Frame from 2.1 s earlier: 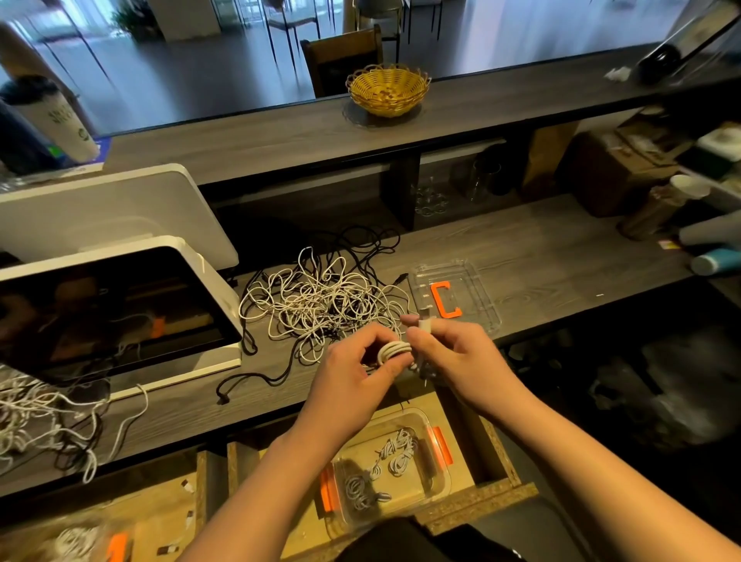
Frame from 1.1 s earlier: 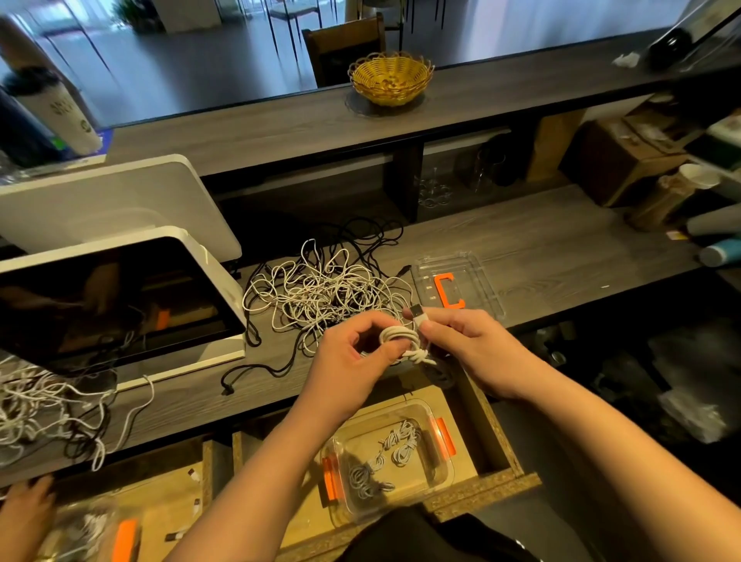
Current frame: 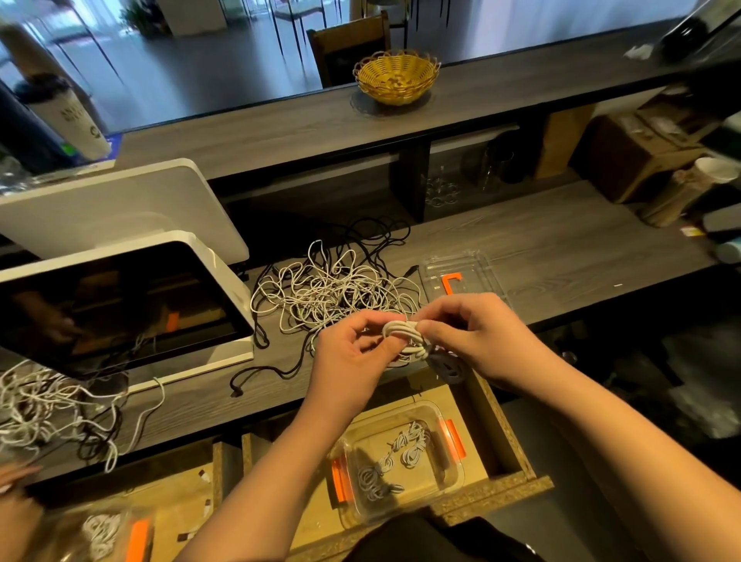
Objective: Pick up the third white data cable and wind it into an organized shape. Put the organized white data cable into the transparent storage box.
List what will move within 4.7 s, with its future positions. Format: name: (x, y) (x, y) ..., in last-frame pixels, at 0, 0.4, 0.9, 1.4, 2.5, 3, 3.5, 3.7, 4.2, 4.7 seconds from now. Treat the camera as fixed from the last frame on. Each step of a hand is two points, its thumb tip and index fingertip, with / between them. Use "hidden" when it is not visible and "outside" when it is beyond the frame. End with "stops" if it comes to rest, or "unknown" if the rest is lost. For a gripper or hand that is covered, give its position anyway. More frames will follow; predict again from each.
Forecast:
white data cable: (404, 337) (410, 328) (411, 329) (410, 330) (403, 350) (390, 361) (411, 371) (421, 373) (408, 394) (411, 426)
left hand: (403, 341)/(407, 319) (411, 328)/(405, 318) (407, 341)/(408, 321) (404, 332)/(408, 324) (404, 349)/(400, 350) (390, 375)/(381, 365) (424, 374)/(416, 345) (452, 365)/(439, 358) (425, 386)/(421, 383) (419, 417)/(418, 413)
right hand: (418, 327)/(406, 323) (417, 337)/(409, 316) (424, 325)/(417, 315) (421, 330)/(412, 321) (416, 350)/(404, 347) (405, 354)/(400, 353) (436, 350)/(423, 358) (446, 354)/(438, 367) (437, 379)/(431, 376) (437, 411)/(443, 415)

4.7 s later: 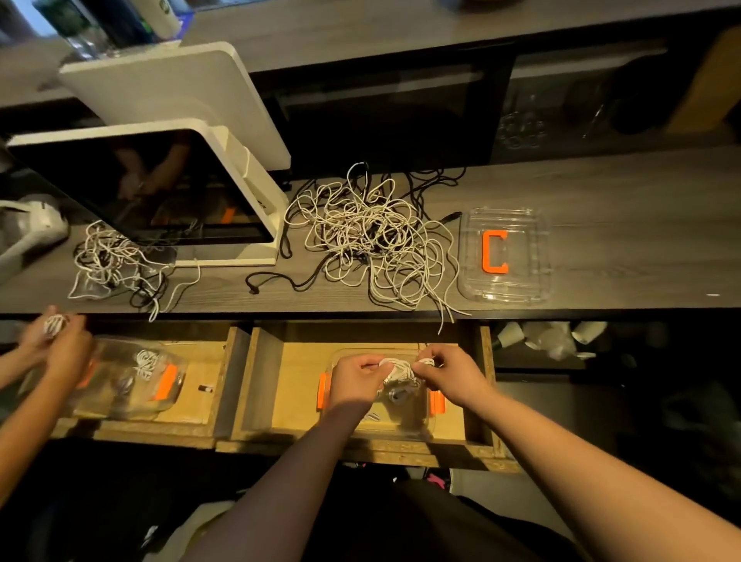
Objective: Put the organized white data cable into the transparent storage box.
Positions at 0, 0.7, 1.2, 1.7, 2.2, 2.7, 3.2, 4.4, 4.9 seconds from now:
white data cable: (398, 372) (392, 387) stops
white data cable: hidden hidden hidden (396, 277) (380, 203) (368, 138) (357, 99) (323, 133) (341, 126)
left hand: (392, 365)/(392, 361) (369, 329)/(371, 321) (381, 316)/(388, 316) (382, 281)/(382, 280) (341, 217)/(335, 240) (296, 147)/(309, 155) (318, 94)/(316, 116) (326, 101)/(321, 151) (292, 157)/(289, 197)
right hand: (411, 365)/(416, 370) (406, 319)/(413, 326) (407, 320)/(403, 310) (408, 277)/(415, 273) (418, 195)/(422, 213) (434, 158)/(430, 177) (374, 136)/(386, 155) (320, 130)/(320, 148) (381, 91)/(366, 111)

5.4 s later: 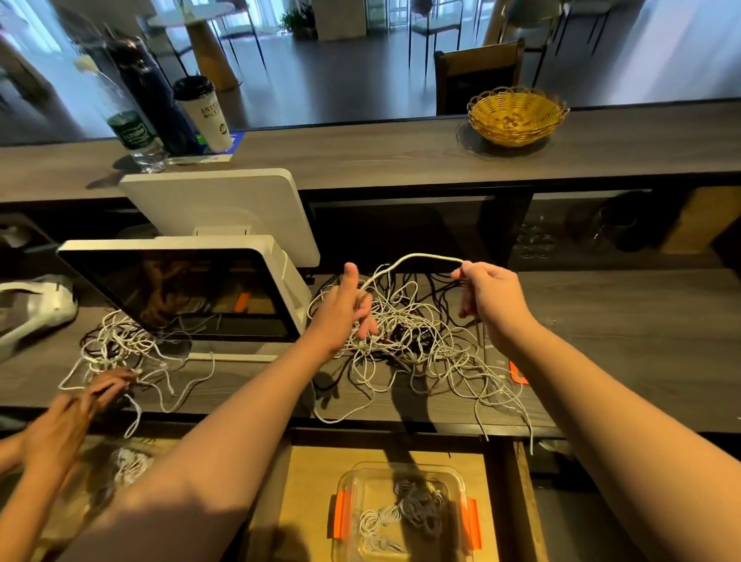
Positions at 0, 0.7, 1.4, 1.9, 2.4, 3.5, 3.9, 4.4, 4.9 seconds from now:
white data cable: (408, 257) (422, 395) (436, 421) (451, 440) (468, 425) (382, 376) (370, 380) (375, 425) (411, 426)
left hand: (358, 261)/(363, 322) (387, 339)/(394, 365) (367, 352)/(412, 338) (431, 366)/(467, 386) (488, 403)/(492, 471) (337, 336)/(365, 312) (325, 333)/(352, 310) (289, 340)/(311, 326) (437, 395)/(465, 437)
right hand: (465, 265)/(449, 277) (450, 393)/(438, 407) (456, 450)/(447, 470) (474, 460)/(468, 481) (450, 395)/(465, 392) (423, 381)/(417, 394) (429, 393)/(429, 404) (395, 443)/(399, 456) (409, 402)/(417, 390)

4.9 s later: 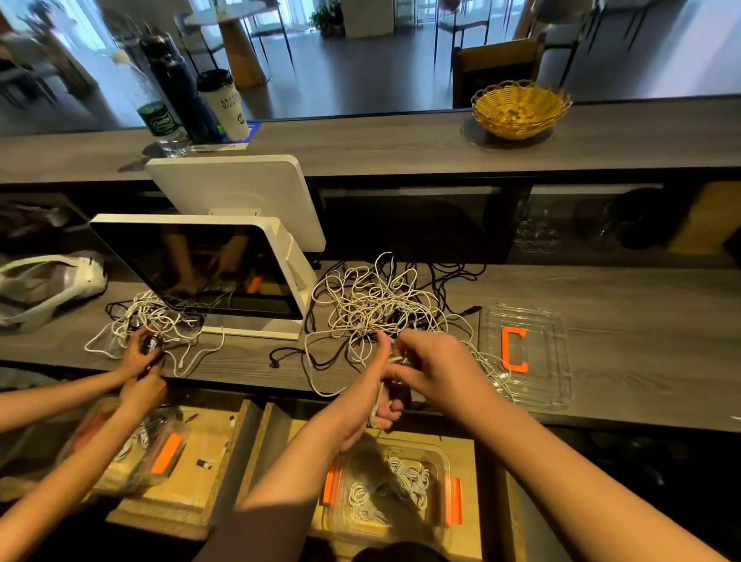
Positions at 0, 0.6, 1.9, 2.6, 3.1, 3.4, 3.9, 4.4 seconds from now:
white data cable: (382, 388) (379, 379) (334, 369) (386, 362) (340, 349) (329, 345) (317, 337) (366, 347)
left hand: (406, 361)/(434, 404) (385, 356)/(414, 360) (301, 342)/(337, 338) (405, 359)/(395, 391) (360, 336)/(349, 371) (350, 332)/(337, 368) (338, 321)/(343, 354) (380, 327)/(395, 364)
right hand: (381, 365)/(391, 357) (417, 355)/(419, 362) (417, 371)/(420, 376) (402, 363)/(405, 357) (421, 352)/(436, 356) (430, 345)/(436, 356) (446, 358)/(444, 351) (389, 346)/(384, 356)

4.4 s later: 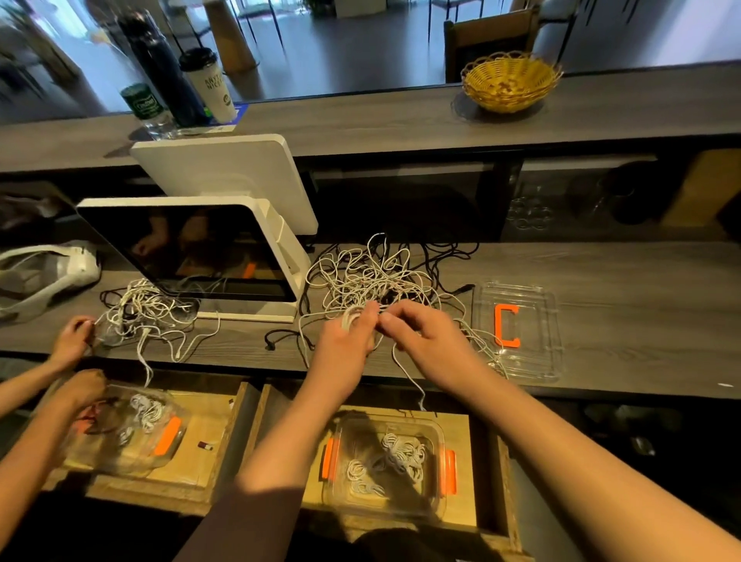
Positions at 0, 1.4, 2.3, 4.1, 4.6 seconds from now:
white data cable: (357, 319) (427, 424) (418, 386) (353, 373) (355, 402)
left hand: (370, 298)/(386, 334) (437, 352)/(468, 420) (408, 342)/(445, 335) (359, 337)/(378, 355) (380, 364)/(353, 395)
right hand: (379, 316)/(374, 327) (442, 393)/(435, 388) (478, 371)/(476, 393) (333, 394)/(334, 425) (327, 417)/(341, 445)

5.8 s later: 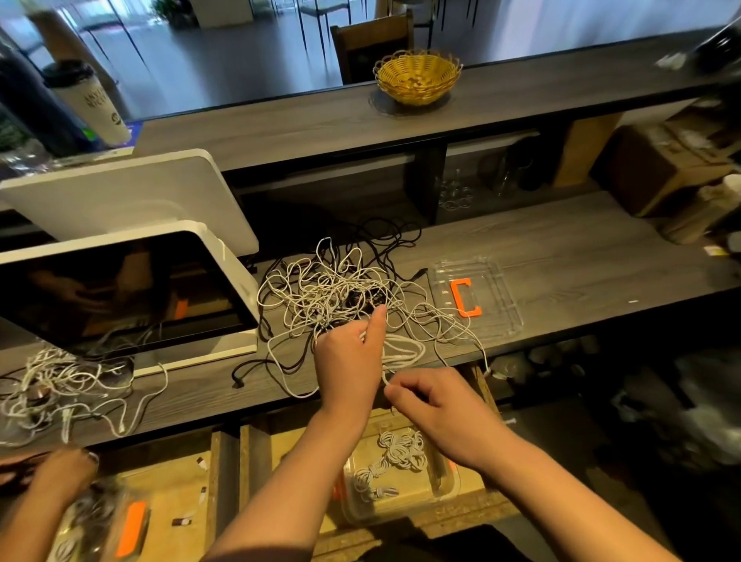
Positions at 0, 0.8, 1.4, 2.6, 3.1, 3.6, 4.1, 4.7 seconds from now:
white data cable: (397, 351) (442, 372) (409, 325) (446, 378) (411, 340) (421, 370) (449, 399) (463, 406)
left hand: (385, 307)/(369, 360) (424, 328)/(424, 391) (399, 325)/(412, 348) (435, 390)/(436, 384) (396, 346)/(400, 343) (410, 372)/(423, 369) (440, 406)/(457, 402) (461, 405)/(468, 393)
right hand: (383, 386)/(393, 414) (445, 341)/(434, 346) (419, 361)/(418, 388) (456, 343)/(451, 347) (427, 376)/(425, 391) (437, 384)/(418, 393) (443, 366)/(448, 382) (451, 381)/(454, 401)

